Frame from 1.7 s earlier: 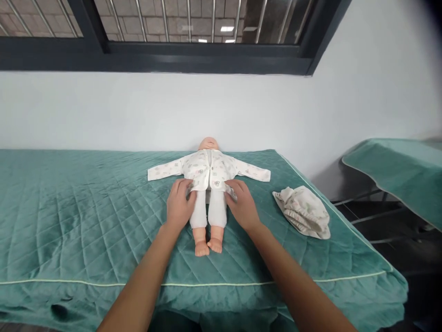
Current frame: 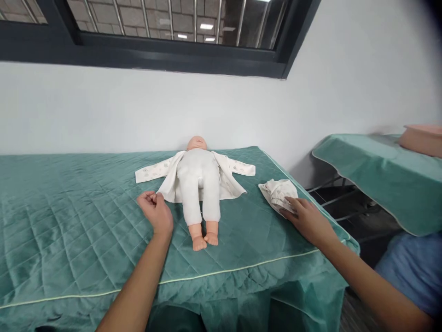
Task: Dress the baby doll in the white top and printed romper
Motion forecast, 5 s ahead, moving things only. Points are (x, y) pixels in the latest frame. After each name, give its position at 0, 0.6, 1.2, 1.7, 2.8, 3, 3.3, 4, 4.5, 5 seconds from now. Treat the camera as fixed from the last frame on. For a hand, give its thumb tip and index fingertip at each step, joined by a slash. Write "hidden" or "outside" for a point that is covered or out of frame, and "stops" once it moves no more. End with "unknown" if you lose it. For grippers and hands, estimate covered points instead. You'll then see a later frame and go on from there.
printed romper pants: (280, 196) (269, 214) (155, 288) (214, 264) (203, 231) (199, 251) (199, 257) (201, 241) (201, 220) (196, 214)
left hand: (160, 193)/(154, 193) (261, 222)/(250, 195) unknown
right hand: (283, 209)/(284, 199) (264, 186)/(259, 176) unknown

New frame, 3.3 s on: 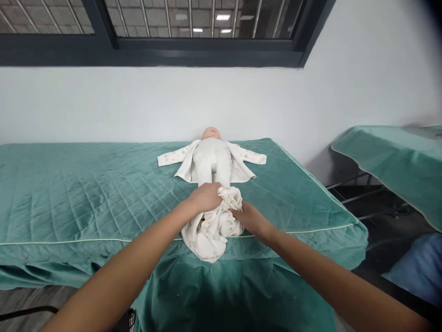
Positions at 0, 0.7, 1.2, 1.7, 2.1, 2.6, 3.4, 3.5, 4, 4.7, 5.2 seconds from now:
printed romper pants: (212, 223) (215, 209) (215, 192) (211, 182) (208, 179) (208, 180) (207, 176) (208, 176) (210, 171) (219, 198) (218, 210)
left hand: (220, 197)/(222, 195) (228, 184)/(226, 179) (223, 164)/(224, 160) (211, 161)/(212, 157) (214, 163)/(215, 161) (208, 155)/(211, 158) (208, 157)/(212, 161) (209, 160)/(213, 162) (207, 159)/(211, 163) (208, 185)/(212, 183) (203, 215)/(203, 216)
right hand: (227, 208)/(225, 204) (240, 184)/(238, 181) (238, 164)/(236, 166) (213, 164)/(215, 158) (213, 159)/(217, 161) (207, 168)/(207, 169) (210, 171)/(207, 169) (210, 167)/(208, 166) (212, 168)/(208, 167) (210, 186)/(211, 185) (213, 192)/(211, 192)

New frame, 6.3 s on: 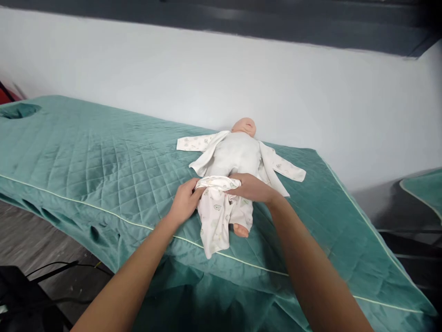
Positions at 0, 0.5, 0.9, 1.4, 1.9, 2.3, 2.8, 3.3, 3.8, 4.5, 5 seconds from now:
printed romper pants: (222, 210) (228, 192) (229, 193) (229, 199) (229, 199) (232, 190) (232, 194) stops
left hand: (205, 185)/(206, 188) (216, 163)/(219, 163) (213, 159)/(211, 169) (216, 178)/(217, 173) (217, 175)/(215, 174) (227, 151)/(221, 153) (222, 160)/(219, 163) (217, 152)/(211, 152) (218, 162)/(218, 159) (216, 164)/(214, 161) (216, 158)/(216, 157)
right hand: (225, 190)/(225, 188) (233, 171)/(229, 169) (249, 160)/(245, 165) (247, 177)/(248, 177) (254, 183)/(256, 183) (256, 157)/(260, 160) (260, 161)/(263, 165) (258, 168)/(260, 170) (257, 173)/(259, 169) (254, 176)/(260, 175) (257, 170)/(258, 170)

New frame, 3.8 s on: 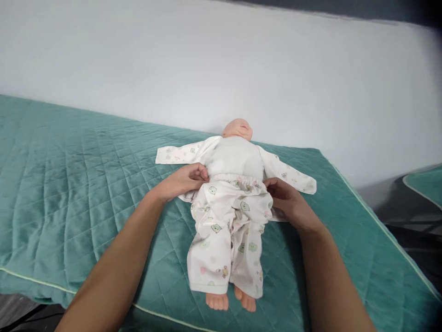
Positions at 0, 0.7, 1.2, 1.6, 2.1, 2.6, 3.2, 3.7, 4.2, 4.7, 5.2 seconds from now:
printed romper pants: (229, 231) (228, 232) (227, 227) (229, 228) (229, 231) (229, 233) (229, 224) (229, 224) (230, 222) (230, 225) (232, 220)
left hand: (208, 184)/(208, 179) (206, 185)/(203, 181) (206, 176)/(206, 172) (214, 181)/(212, 171) (212, 178)/(208, 171) (221, 181)/(214, 180) (222, 153)/(213, 158) (216, 161)/(211, 163) (196, 176)/(197, 176) (235, 155)/(232, 155) (234, 166)/(225, 165)
right hand: (262, 197)/(263, 188) (257, 200)/(264, 196) (260, 187)/(260, 186) (255, 192)/(260, 186) (260, 189)/(262, 186) (255, 193)/(263, 192) (258, 163)/(262, 170) (268, 174)/(269, 175) (268, 181)/(267, 177) (256, 163)/(259, 167) (251, 173)/(260, 177)

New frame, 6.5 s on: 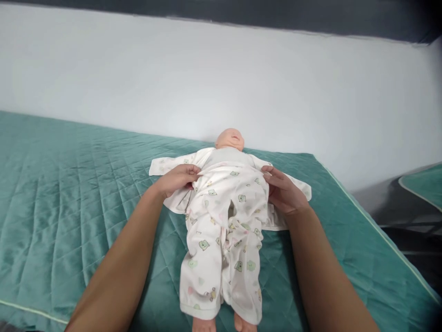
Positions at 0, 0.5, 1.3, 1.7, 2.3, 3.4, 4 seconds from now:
left hand: (205, 177)/(202, 177) (206, 166)/(202, 176) (203, 176)/(207, 174) (201, 180)/(202, 179) (202, 188)/(211, 182) (207, 186)/(212, 185) (212, 186)/(220, 175)
right hand: (262, 176)/(263, 171) (252, 176)/(256, 177) (253, 186)/(256, 187) (252, 186)/(255, 192) (251, 194)/(252, 192) (251, 192)/(252, 192) (250, 185)/(245, 181)

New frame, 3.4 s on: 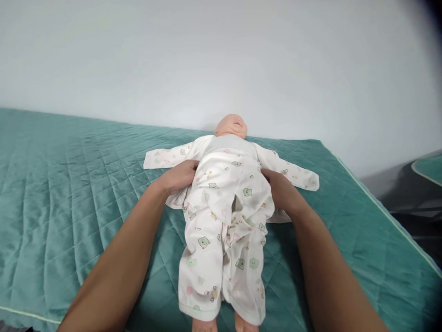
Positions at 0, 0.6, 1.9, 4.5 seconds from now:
printed romper pants: (226, 231) (228, 228) (229, 228) (228, 221)
left hand: (205, 178)/(211, 177) (211, 179)/(220, 167) (215, 173)/(220, 168) (213, 155)/(215, 159)
right hand: (254, 184)/(255, 184) (253, 176)/(247, 172) (256, 177)/(253, 170) (249, 175)/(248, 167)

